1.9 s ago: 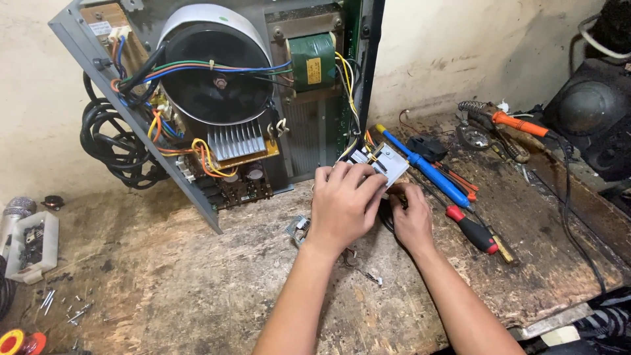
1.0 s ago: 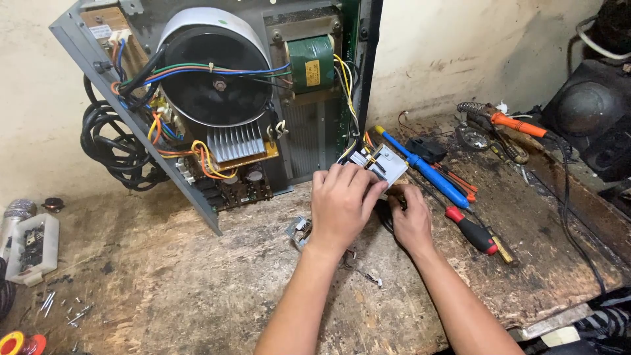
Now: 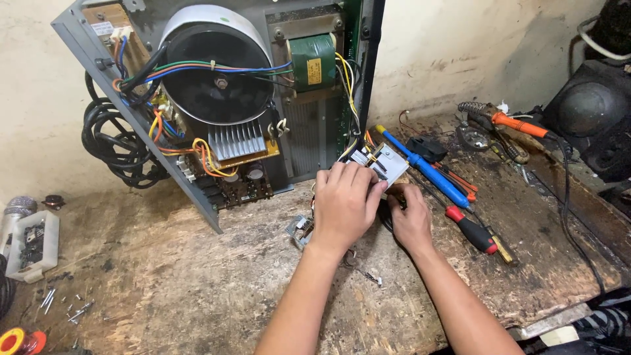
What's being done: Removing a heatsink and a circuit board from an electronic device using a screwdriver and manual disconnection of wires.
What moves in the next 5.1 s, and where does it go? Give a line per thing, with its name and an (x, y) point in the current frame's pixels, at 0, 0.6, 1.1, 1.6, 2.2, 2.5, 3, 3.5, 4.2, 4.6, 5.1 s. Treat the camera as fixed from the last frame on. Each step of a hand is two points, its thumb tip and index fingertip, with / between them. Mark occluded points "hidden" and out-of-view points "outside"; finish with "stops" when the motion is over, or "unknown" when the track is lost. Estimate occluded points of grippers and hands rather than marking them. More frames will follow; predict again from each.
circuit board with aluminium heatsink plate: (364, 178) (364, 179) (363, 178) (357, 191) (356, 188) (356, 188) (361, 188) (366, 186) stops
yellow and black pliers: (400, 199) (400, 199) (400, 199) (401, 199) (395, 192) (396, 198) (454, 213) (356, 224) (342, 228) hidden hidden
left hand: (384, 182)/(372, 182) (384, 182)/(374, 181) (385, 181)/(375, 182) (364, 172)/(357, 173) (78, 315)/(91, 306) (116, 292)/(104, 289) (361, 227)/(321, 189) (353, 229)/(320, 198) stops
right hand: (389, 198)/(389, 192) (389, 198)/(389, 194) (389, 198)/(389, 194) (390, 197)/(392, 192) (395, 200)/(390, 188) (400, 207)/(397, 190) (443, 217)/(481, 208) (359, 233)/(359, 215) (352, 251)/(349, 238) (325, 254)/(357, 241) (354, 237)/(342, 230)

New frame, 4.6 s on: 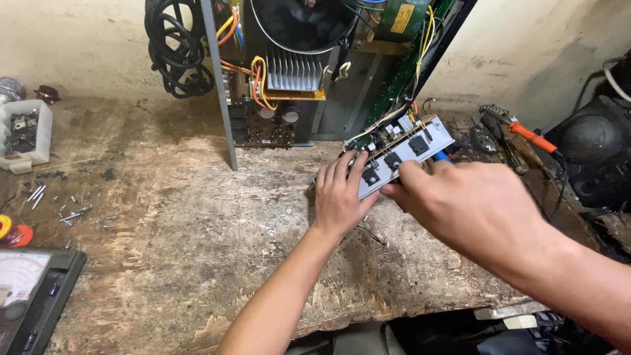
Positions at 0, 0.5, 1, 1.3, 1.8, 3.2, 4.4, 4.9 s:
left hand: (383, 191)/(366, 152) (383, 189)/(365, 152) (386, 186)/(378, 142) (385, 164)/(383, 141) (406, 166)/(381, 141) (390, 168)/(382, 139) (423, 183)/(416, 162) (423, 185)/(418, 166)
right hand: (388, 195)/(424, 188) (420, 184)/(404, 177) (406, 182)/(409, 174) (415, 179)/(422, 188) (408, 197)/(409, 189) (396, 201)/(407, 176) (402, 227)/(396, 204) (399, 229)/(385, 200)

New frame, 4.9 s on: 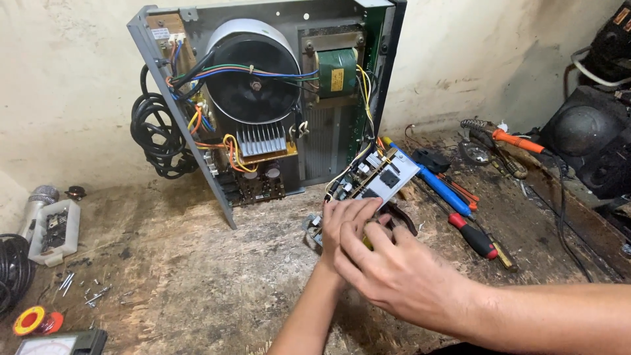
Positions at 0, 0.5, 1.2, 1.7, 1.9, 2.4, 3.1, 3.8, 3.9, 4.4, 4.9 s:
yellow and black pliers: (369, 239) (366, 243) (365, 238) (367, 233) (371, 233) (368, 235) (359, 246) (449, 169) (519, 157) (410, 191) (408, 192)
left hand: (388, 219)/(380, 201) (384, 218)/(380, 203) (370, 212)/(375, 194) (375, 212)/(374, 196) (366, 208)/(375, 194) (377, 208)/(373, 193) (376, 219)/(375, 193) (379, 202)/(370, 196) stops
right hand: (362, 267)/(343, 242) (355, 270)/(345, 251) (356, 269)/(345, 250) (355, 271)/(342, 251) (356, 267)/(347, 245) (357, 266)/(352, 254) (354, 276)/(345, 251) (462, 182)/(449, 175) (531, 164)/(535, 157) (405, 184)/(408, 178) (402, 187)/(404, 179)

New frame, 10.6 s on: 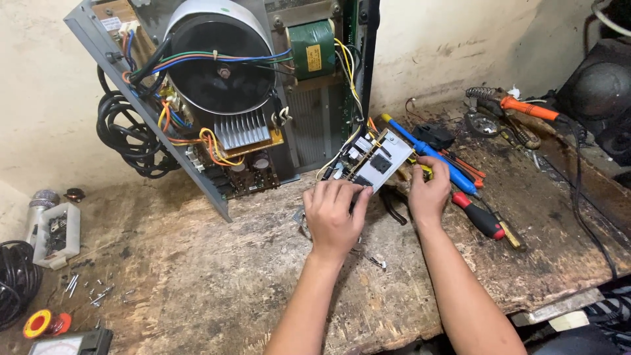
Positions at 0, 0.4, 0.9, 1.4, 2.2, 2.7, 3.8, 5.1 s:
yellow and black pliers: (422, 168) (402, 178) (396, 181) (397, 181) (396, 181) (396, 181) (405, 192) (405, 192)
left hand: (370, 189)/(362, 190) (370, 189)/(363, 189) (368, 193)/(368, 188) (372, 190)/(363, 190) (370, 186)/(360, 187) (369, 190)/(364, 185) (118, 282)/(111, 287) (339, 227)/(322, 194)
right hand: (417, 168)/(418, 163) (397, 183)/(401, 172) (396, 182)/(395, 180) (395, 183)/(394, 181) (394, 183)/(393, 180) (394, 183)/(394, 181) (389, 163)/(399, 144) (370, 165)/(353, 161)

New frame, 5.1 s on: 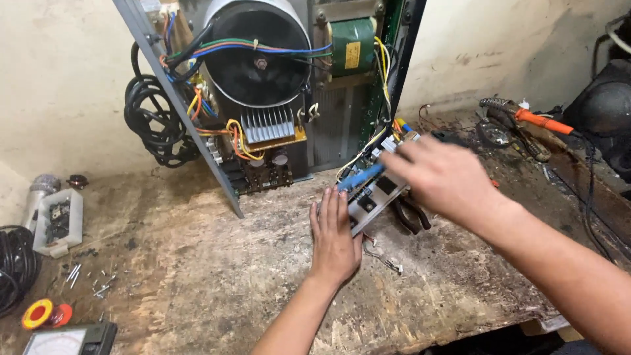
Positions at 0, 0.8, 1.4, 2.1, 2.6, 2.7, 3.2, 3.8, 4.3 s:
circuit board with aluminium heatsink plate: (375, 187) (381, 180) (375, 190) (380, 181) (379, 183) (379, 183) (382, 177) (387, 173) (389, 173)
yellow and black pliers: (427, 196) (427, 196) (427, 196) (427, 196) (427, 196) (429, 192) (452, 215) (369, 247) (372, 247)
small blue brush: (363, 177) (338, 219) (351, 178) (444, 164) (435, 183) hidden hidden hidden hidden
left hand: (359, 228)/(345, 194) (359, 230)/(343, 197) (358, 231)/(345, 194) (360, 233)/(343, 194) (359, 232)/(343, 193) (363, 230)/(345, 194) (369, 229)/(332, 191) (364, 230)/(338, 200) (365, 230)/(338, 200)
right hand: (402, 166)/(384, 162) (376, 194)/(359, 194) (387, 170)/(371, 161) (443, 185)/(448, 173) (424, 207)/(427, 200) (428, 201)/(428, 190) (447, 210)/(466, 195) (395, 239)/(394, 231) (390, 234)/(394, 219)

